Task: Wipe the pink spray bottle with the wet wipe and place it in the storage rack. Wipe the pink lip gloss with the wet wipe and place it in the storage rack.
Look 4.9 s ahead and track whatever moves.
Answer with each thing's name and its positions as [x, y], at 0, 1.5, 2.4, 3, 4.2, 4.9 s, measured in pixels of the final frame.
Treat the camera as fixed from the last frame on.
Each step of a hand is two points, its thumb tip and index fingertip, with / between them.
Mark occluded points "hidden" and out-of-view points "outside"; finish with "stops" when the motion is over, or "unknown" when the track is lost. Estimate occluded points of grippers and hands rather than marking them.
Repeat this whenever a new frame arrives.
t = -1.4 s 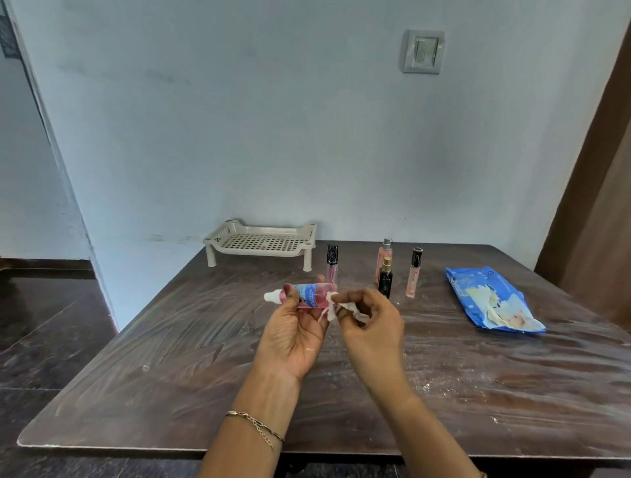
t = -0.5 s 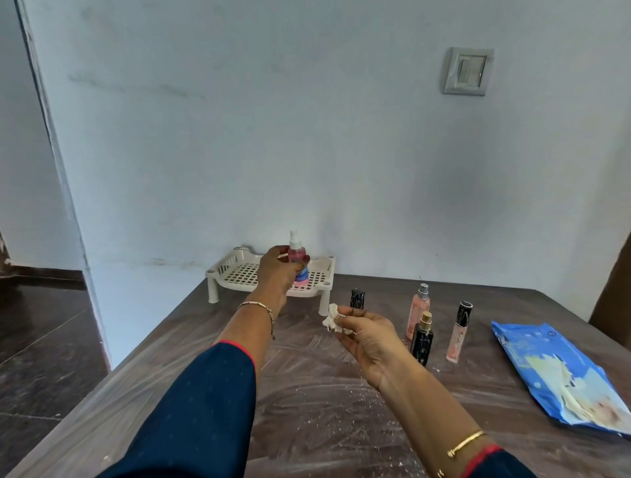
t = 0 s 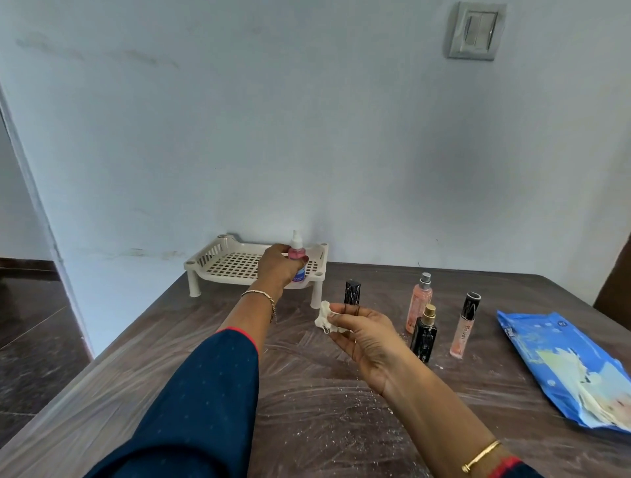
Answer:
pink lip gloss with black cap: [351, 301] [348, 308] [361, 347] [391, 421] [397, 431] [399, 446]
white wet wipe: [324, 317] [381, 344] [413, 361] [433, 415] outside [472, 454]
left hand: [309, 256]/[294, 249] [360, 293]/[358, 279] [370, 330]/[373, 317] [404, 417]/[408, 393] [413, 424]/[422, 406] outside/[431, 425]
right hand: [327, 319]/[327, 310] [382, 344]/[383, 335] [418, 366]/[419, 352] [435, 419]/[428, 404] outside [490, 463]/[473, 458]

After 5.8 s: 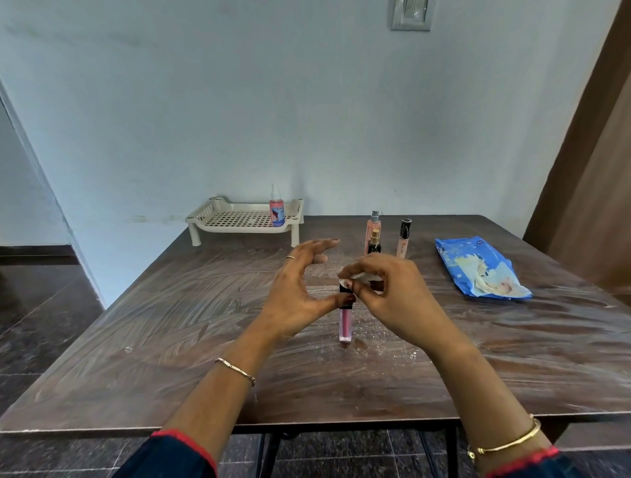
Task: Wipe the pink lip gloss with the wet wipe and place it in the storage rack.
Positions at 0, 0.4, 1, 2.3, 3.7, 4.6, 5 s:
pink lip gloss with black cap: [345, 311] [347, 312] [348, 312] [347, 309] [337, 313] [332, 307] [331, 307]
white wet wipe: [350, 282] [352, 283] [357, 282] [358, 340] [345, 283] [334, 308] [334, 304]
left hand: [358, 299]/[340, 238] [360, 301]/[339, 249] [355, 299]/[349, 275] [363, 293]/[349, 277] [337, 290]/[341, 277] [326, 281]/[330, 272] [330, 283]/[329, 273]
right hand: [350, 282]/[339, 276] [355, 284]/[347, 277] [355, 284]/[358, 284] [354, 334]/[354, 333] [351, 300]/[347, 287] [342, 313]/[339, 313] [342, 315]/[338, 314]

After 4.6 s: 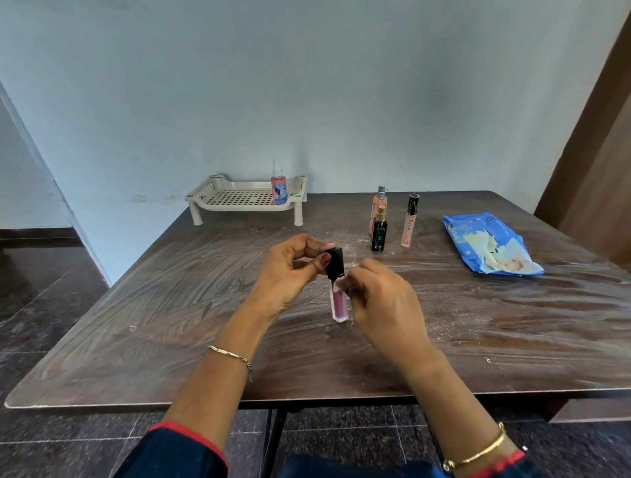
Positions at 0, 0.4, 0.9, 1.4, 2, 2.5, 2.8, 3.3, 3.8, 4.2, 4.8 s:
pink lip gloss with black cap: [337, 285] [336, 285] [338, 286] [329, 281] [336, 279] [336, 252] [346, 242] [332, 246] [344, 248] [340, 248] [345, 253]
white wet wipe: [339, 286] [339, 282] [340, 287] [337, 318] [342, 316] [364, 219] [343, 216] [346, 290] [342, 221] [342, 226] [339, 220]
left hand: [331, 259]/[335, 249] [335, 260]/[334, 250] [338, 261]/[337, 250] [327, 261]/[323, 249] [337, 284]/[337, 240] [333, 254]/[341, 233] [344, 245]/[354, 221] [330, 249]/[332, 233] [342, 247]/[345, 229] [339, 248]/[342, 229] [345, 250]/[350, 229]
right hand: [347, 291]/[344, 291] [347, 293]/[343, 292] [344, 290]/[337, 281] [351, 321]/[335, 315] [352, 317]/[343, 318] [370, 221]/[361, 206] [355, 230]/[345, 213] [354, 296]/[342, 290] [347, 224]/[338, 213] [350, 230]/[340, 219] [347, 226]/[339, 214]

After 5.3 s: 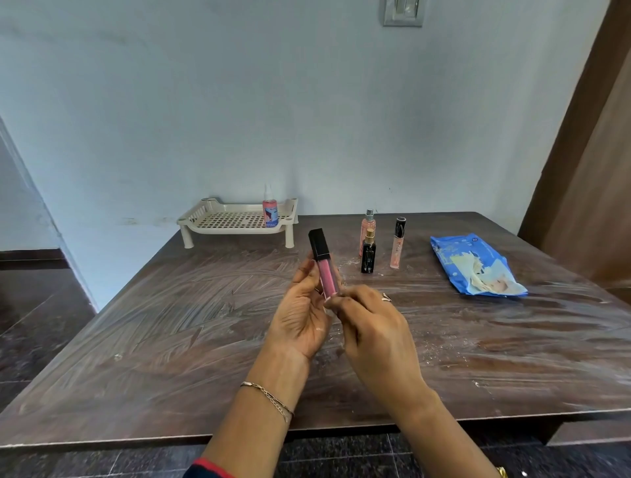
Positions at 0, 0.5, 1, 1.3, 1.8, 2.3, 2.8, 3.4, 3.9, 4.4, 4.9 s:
pink lip gloss with black cap: [323, 267] [320, 272] [328, 280] [324, 279] [328, 277] [325, 282] [315, 281] [321, 293] [312, 289] stops
white wet wipe: [330, 307] [327, 304] [325, 252] [329, 272] [331, 269] [326, 280] [324, 317] [319, 291] [315, 328] [321, 261] [321, 280]
left hand: [321, 266]/[324, 251] [312, 258]/[337, 251] [325, 265]/[342, 258] [319, 264]/[336, 257] [325, 263]/[336, 252] [322, 265]/[337, 257] [311, 270]/[325, 261] [325, 274]/[343, 269] [303, 264]/[325, 271] [315, 266]/[338, 265] [307, 266]/[336, 264]
right hand: [341, 318]/[330, 301] [338, 311]/[328, 293] [330, 261]/[328, 249] [335, 278]/[332, 267] [337, 275]/[334, 263] [329, 284]/[326, 271] [333, 324]/[324, 308] [330, 298]/[321, 283] [326, 333]/[310, 322] [330, 265]/[321, 255] [325, 283]/[319, 272]

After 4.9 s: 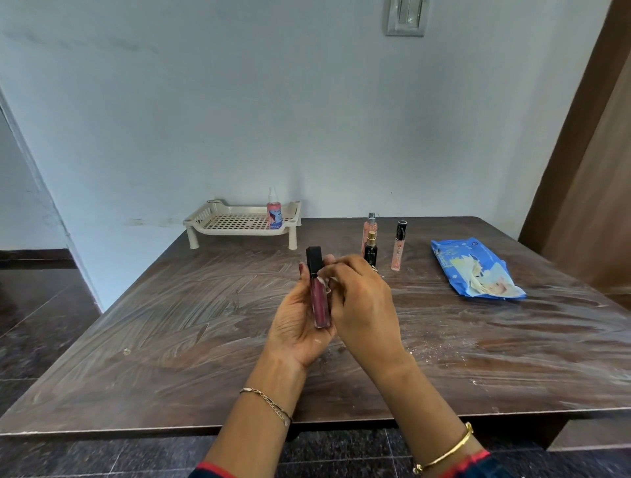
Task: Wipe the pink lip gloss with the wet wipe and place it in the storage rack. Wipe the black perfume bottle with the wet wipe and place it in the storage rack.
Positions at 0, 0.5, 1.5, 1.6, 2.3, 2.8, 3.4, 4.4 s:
pink lip gloss with black cap: [318, 288] [298, 275] [254, 233] [247, 224] [257, 209] [258, 210] hidden [257, 209]
white wet wipe: [323, 279] [307, 314] [302, 248] [298, 242] [293, 232] [296, 233] [315, 244] [385, 261]
left hand: [310, 266]/[338, 264] [290, 259]/[312, 254] [256, 220]/[250, 219] [250, 210]/[244, 207] [257, 200]/[253, 196] [263, 201]/[254, 198] [290, 199]/[265, 186] [375, 230]/[377, 225]
right hand: [327, 282]/[322, 271] [318, 320]/[306, 311] [307, 245]/[307, 238] [303, 237]/[303, 231] [297, 228]/[297, 224] [298, 229]/[299, 225] [317, 240]/[319, 235] [389, 258]/[389, 252]

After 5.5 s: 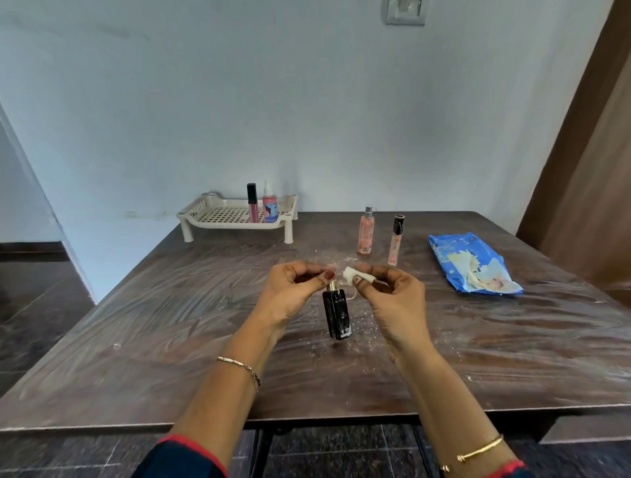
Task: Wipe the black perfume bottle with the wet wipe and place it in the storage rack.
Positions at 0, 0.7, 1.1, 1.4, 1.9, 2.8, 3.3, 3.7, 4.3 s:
black perfume bottle with gold top: [336, 309] [335, 307] [337, 314] [337, 311] [331, 313] [327, 310] [325, 312] [323, 310] [329, 320]
white wet wipe: [355, 277] [339, 332] [340, 308] [335, 325] [357, 307] [326, 339] [342, 297] [325, 325] [334, 302]
left hand: [334, 276]/[334, 271] [333, 278]/[334, 271] [336, 278]/[338, 272] [338, 279]/[339, 270] [328, 280]/[334, 272] [327, 278]/[330, 272] [325, 277]/[328, 272] [320, 280]/[327, 273] [332, 288]/[331, 278]
right hand: [353, 277]/[356, 266] [352, 345]/[339, 339] [352, 318]/[342, 313] [347, 334]/[336, 328] [363, 314]/[357, 300] [341, 344]/[328, 341] [348, 301]/[336, 292] [337, 335]/[324, 324] [340, 303]/[335, 300]

